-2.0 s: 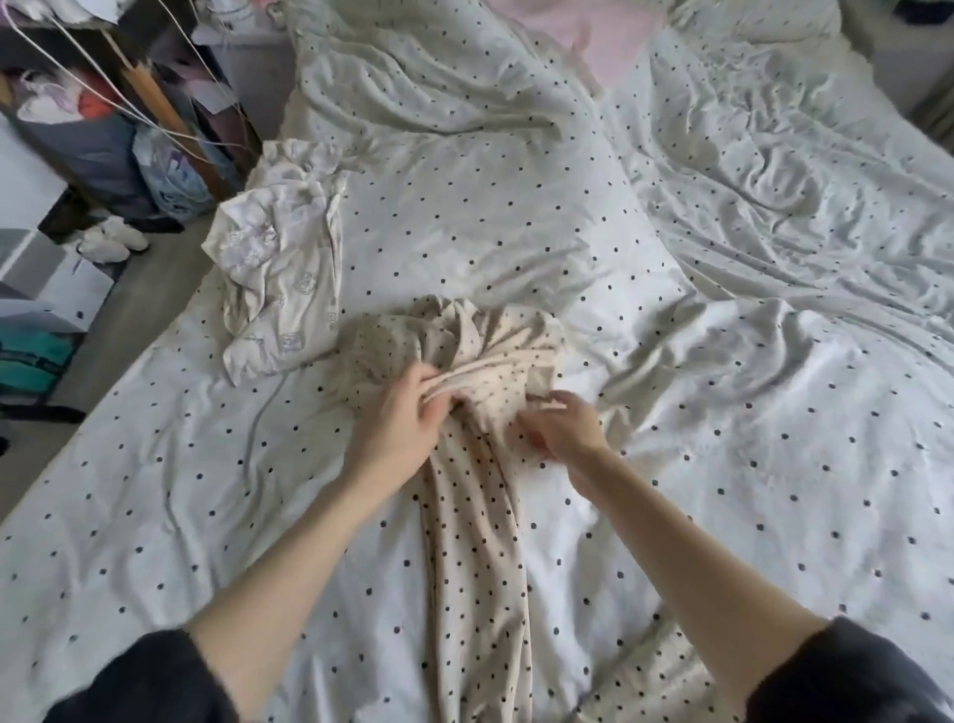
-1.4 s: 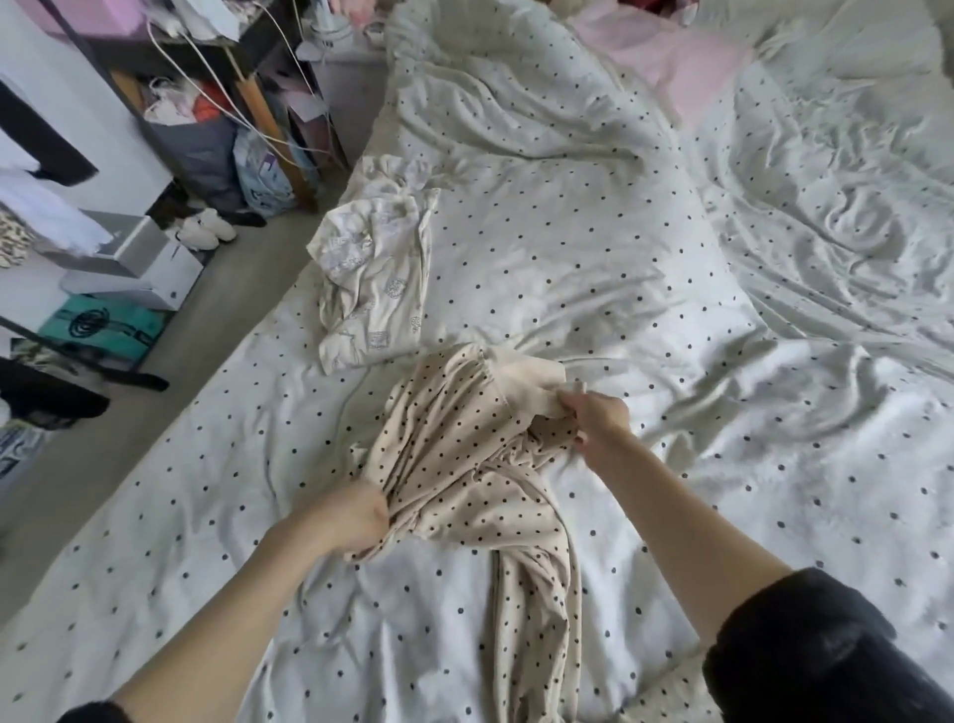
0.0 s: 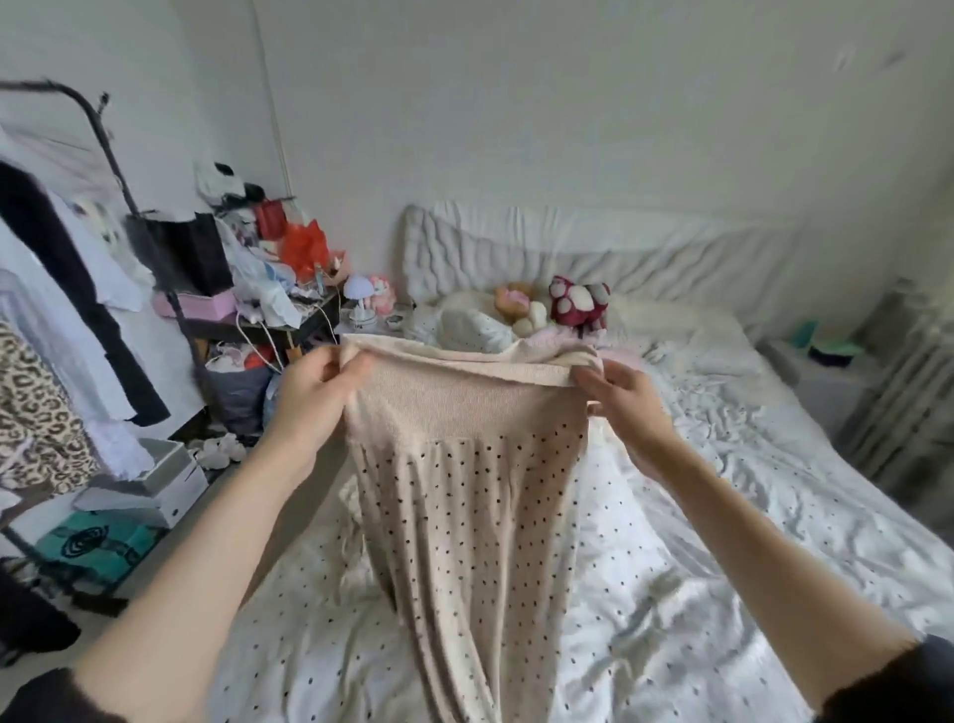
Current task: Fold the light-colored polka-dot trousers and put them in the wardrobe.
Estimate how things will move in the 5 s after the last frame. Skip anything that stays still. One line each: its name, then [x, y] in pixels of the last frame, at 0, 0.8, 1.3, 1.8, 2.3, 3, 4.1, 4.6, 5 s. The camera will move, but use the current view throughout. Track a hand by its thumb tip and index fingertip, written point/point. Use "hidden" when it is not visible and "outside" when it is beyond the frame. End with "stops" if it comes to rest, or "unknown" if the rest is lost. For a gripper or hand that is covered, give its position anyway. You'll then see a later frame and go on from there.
beige polka-dot trousers: [470, 514] [661, 496] [600, 491] [589, 521] [596, 579] [608, 623] [603, 637] [588, 618] [601, 688]
left hand: [369, 350]/[376, 357] [541, 333]/[549, 332] [422, 297]/[446, 294] [414, 340]/[445, 354] [441, 407]/[479, 406] [499, 439]/[489, 435] [486, 446]/[491, 474] [444, 427]/[452, 450] [565, 464]/[569, 492]
right hand: [572, 373]/[559, 381] [678, 249]/[703, 289] [812, 302]/[752, 293] [753, 345]/[735, 345] [738, 391]/[734, 400] [742, 462]/[701, 417] [750, 511]/[713, 477] [738, 442]/[724, 461] [611, 497]/[601, 522]

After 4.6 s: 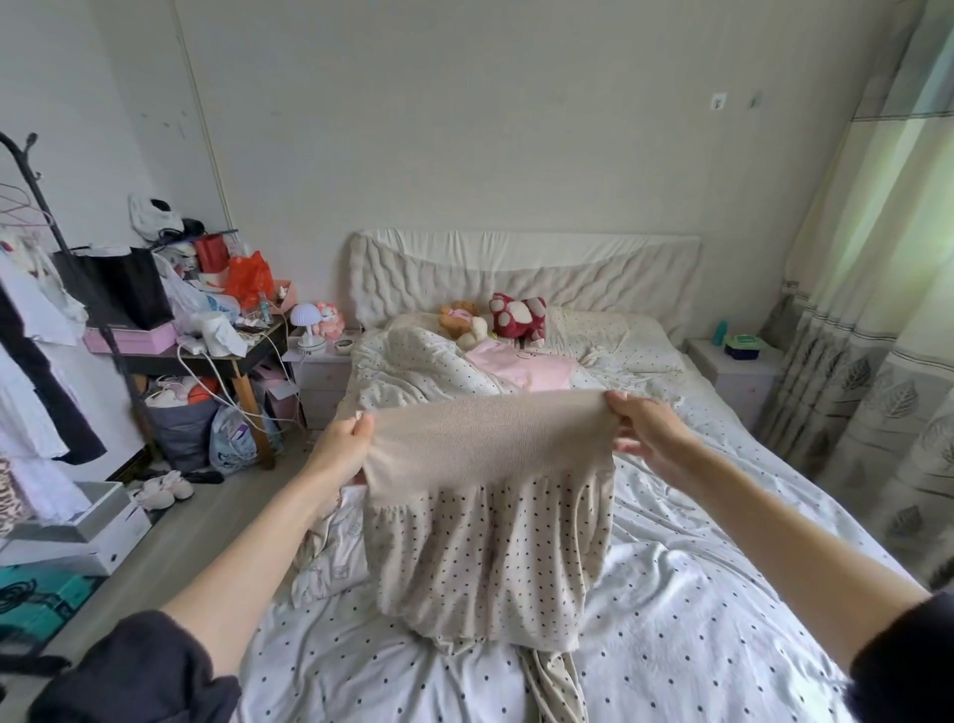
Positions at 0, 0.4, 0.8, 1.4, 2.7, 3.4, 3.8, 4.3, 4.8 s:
beige polka-dot trousers: [489, 544] [489, 581] [478, 581] [460, 512] [448, 482] [472, 452] [505, 407] [668, 393] [666, 590]
left hand: [369, 409]/[379, 431] [466, 425]/[471, 448] [464, 473]/[452, 473] [416, 360]/[448, 346] [414, 275]/[418, 277] [345, 199]/[349, 194] [266, 217]/[272, 214] [402, 143]/[408, 140] [384, 341]/[393, 338]
right hand: [602, 398]/[594, 415] [502, 446]/[490, 461] [517, 425]/[479, 452] [492, 361]/[486, 370] [460, 465]/[460, 455] [520, 467]/[540, 473] [577, 361]/[575, 375] [740, 325]/[756, 376] [817, 582]/[819, 606]

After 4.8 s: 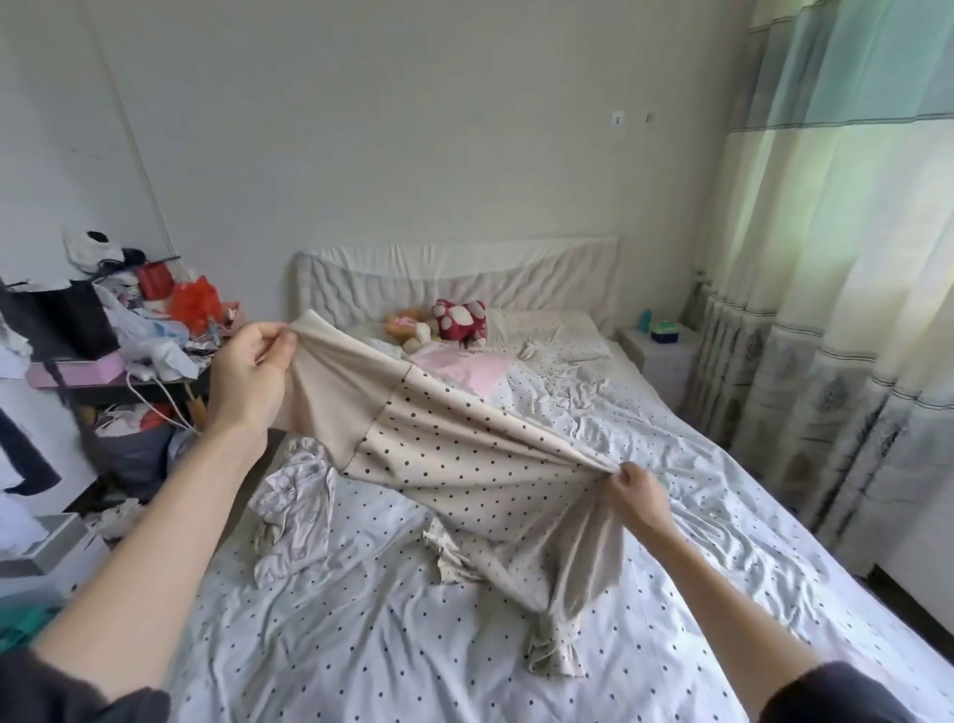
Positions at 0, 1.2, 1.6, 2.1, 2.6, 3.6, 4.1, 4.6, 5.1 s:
beige polka-dot trousers: [499, 484] [620, 638] [523, 596] [508, 616] [560, 625] [618, 642] [579, 696] [625, 692] [625, 688]
left hand: [289, 333]/[296, 330] [315, 553]/[318, 559] [297, 529]/[300, 531] [347, 543]/[348, 534] [488, 588]/[483, 570] outside outside outside outside
right hand: [620, 479]/[616, 492] [650, 557]/[673, 566] [525, 525]/[543, 531] [511, 546]/[524, 550] [603, 597]/[607, 599] outside outside [788, 712]/[789, 720] outside

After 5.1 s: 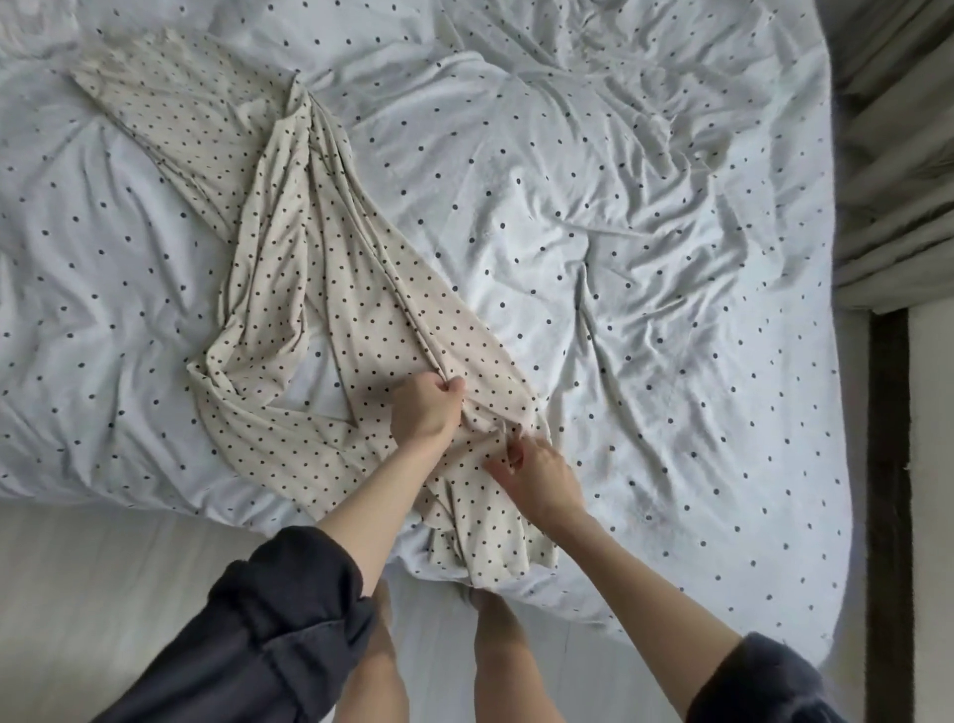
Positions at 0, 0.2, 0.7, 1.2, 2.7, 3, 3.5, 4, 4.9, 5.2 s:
beige polka-dot trousers: [350, 306] [365, 299] [399, 271] [416, 283] [474, 300] [451, 294] [410, 273] [353, 257] [430, 277] [476, 300]
left hand: [457, 374]/[453, 406] [485, 360]/[488, 384] [586, 316]/[597, 313] [563, 452]/[562, 428] [619, 558]/[624, 566] [600, 550]/[599, 557] [461, 484]/[491, 466] [234, 421]/[274, 395] [579, 366]/[623, 349] [589, 387]/[603, 370]
right hand: [487, 456]/[509, 463] [523, 440]/[527, 452] [677, 349]/[677, 359] [716, 405]/[715, 410] [842, 420]/[819, 377] [773, 429]/[733, 406] [590, 444]/[593, 416] [328, 497]/[357, 452] [733, 484]/[721, 486] [723, 465]/[718, 466]

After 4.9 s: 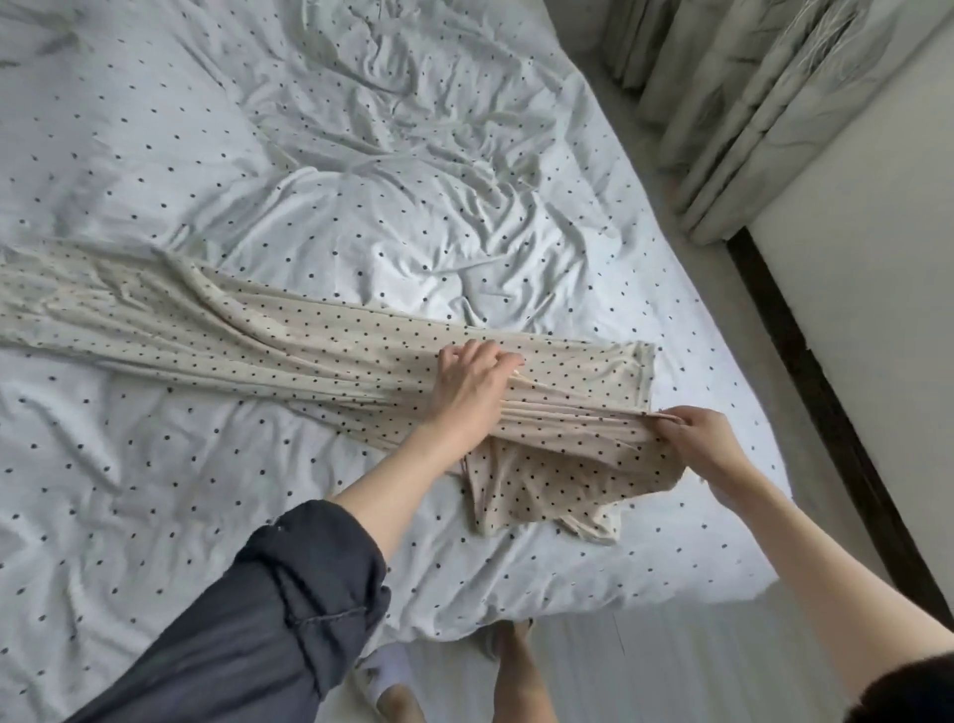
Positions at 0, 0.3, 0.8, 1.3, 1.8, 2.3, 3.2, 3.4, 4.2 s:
beige polka-dot trousers: [335, 358] [384, 360] [391, 356] [375, 340] [379, 364] [370, 365] [371, 366] [356, 362] [221, 321]
left hand: [491, 379]/[519, 350] [511, 392]/[518, 373] [527, 373]/[529, 361] [544, 330]/[538, 322] [513, 483]/[527, 474] [500, 493]/[513, 484] [410, 473]/[442, 433] [386, 467]/[409, 425] outside
right hand: [650, 418]/[642, 424] [640, 407]/[638, 410] [655, 350]/[654, 353] [729, 245]/[726, 250] [632, 458]/[627, 458] [655, 359]/[645, 359] [557, 465]/[554, 424] [539, 440]/[548, 413] [69, 327]/[74, 284]

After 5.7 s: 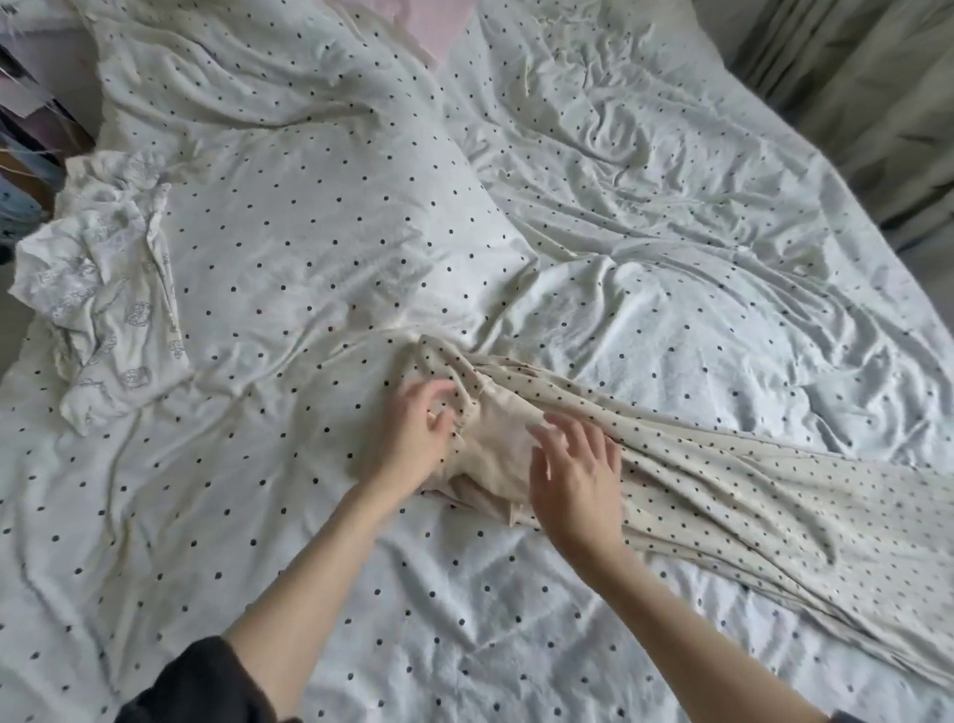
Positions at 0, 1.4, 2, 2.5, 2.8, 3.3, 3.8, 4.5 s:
beige polka-dot trousers: [678, 492] [784, 523] [880, 553] [908, 560] [888, 558] outside [943, 576] outside
left hand: [450, 409]/[455, 385] [581, 445]/[561, 431] [759, 505]/[739, 443] [781, 502]/[776, 479] [760, 515]/[710, 484] outside [892, 561]/[831, 519] outside
right hand: [538, 446]/[530, 427] [665, 510]/[650, 466] [764, 480]/[712, 479] [903, 556]/[857, 535] [877, 537]/[833, 512] outside/[936, 561] outside outside

